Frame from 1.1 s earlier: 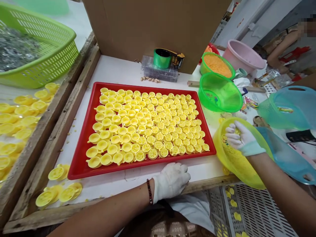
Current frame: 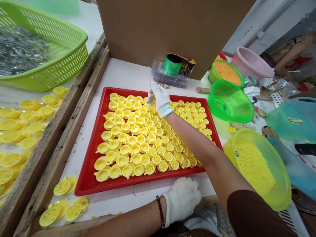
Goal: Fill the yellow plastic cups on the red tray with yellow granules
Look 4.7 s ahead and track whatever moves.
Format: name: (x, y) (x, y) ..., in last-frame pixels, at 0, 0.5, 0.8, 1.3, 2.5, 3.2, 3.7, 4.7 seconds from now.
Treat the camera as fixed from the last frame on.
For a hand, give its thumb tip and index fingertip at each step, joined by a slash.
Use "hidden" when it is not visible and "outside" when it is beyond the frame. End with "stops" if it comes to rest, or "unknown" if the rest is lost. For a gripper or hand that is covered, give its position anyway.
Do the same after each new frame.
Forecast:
handful of yellow granules: (153, 99) (159, 106) (164, 106) (161, 108) (165, 124) hidden hidden hidden
handful of yellow granules: hidden hidden hidden hidden hidden hidden (254, 158) (164, 120)
right hand: (153, 78)/(152, 90) (159, 86)/(156, 100) (164, 84)/(160, 101) (161, 90)/(159, 104) (164, 107)/(159, 119) (236, 165)/(234, 156) (250, 143)/(251, 155) (162, 100)/(160, 113)

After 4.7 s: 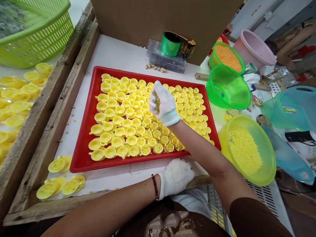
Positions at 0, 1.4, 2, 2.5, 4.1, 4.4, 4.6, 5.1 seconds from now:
handful of yellow granules: (157, 101) (151, 88) (143, 78) (138, 75) hidden hidden hidden hidden
handful of yellow granules: hidden hidden hidden hidden hidden (236, 142) (245, 137) (153, 72)
right hand: (156, 79)/(154, 94) (151, 64)/(147, 82) (143, 52)/(142, 73) (136, 49)/(139, 71) unknown

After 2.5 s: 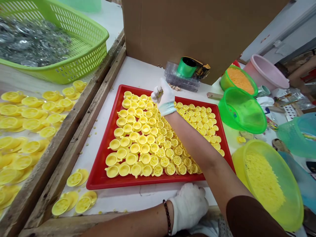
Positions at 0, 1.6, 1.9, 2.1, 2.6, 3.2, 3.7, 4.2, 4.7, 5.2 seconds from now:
handful of yellow granules: hidden hidden (255, 170) (266, 165) (175, 94) (155, 83) (155, 83) (156, 83) (147, 82) (154, 83)

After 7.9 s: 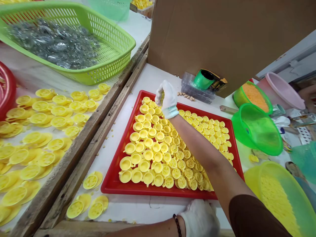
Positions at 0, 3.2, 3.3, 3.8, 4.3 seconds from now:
left hand: (217, 228)/(213, 225) (168, 112)/(165, 112) (168, 112)/(166, 110) (151, 107)/(149, 106) (169, 114)/(167, 113)

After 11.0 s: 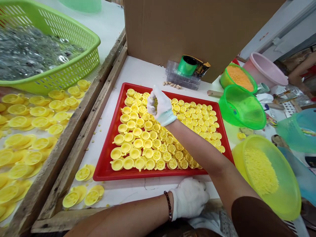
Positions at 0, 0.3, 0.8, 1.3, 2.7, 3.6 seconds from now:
handful of yellow granules: (155, 103) (160, 117) (153, 115) (160, 123) hidden hidden
right hand: (156, 81)/(154, 98) (159, 98)/(159, 111) (150, 96)/(150, 110) (157, 106)/(158, 119) (155, 118)/(155, 119) (149, 114)/(148, 116)

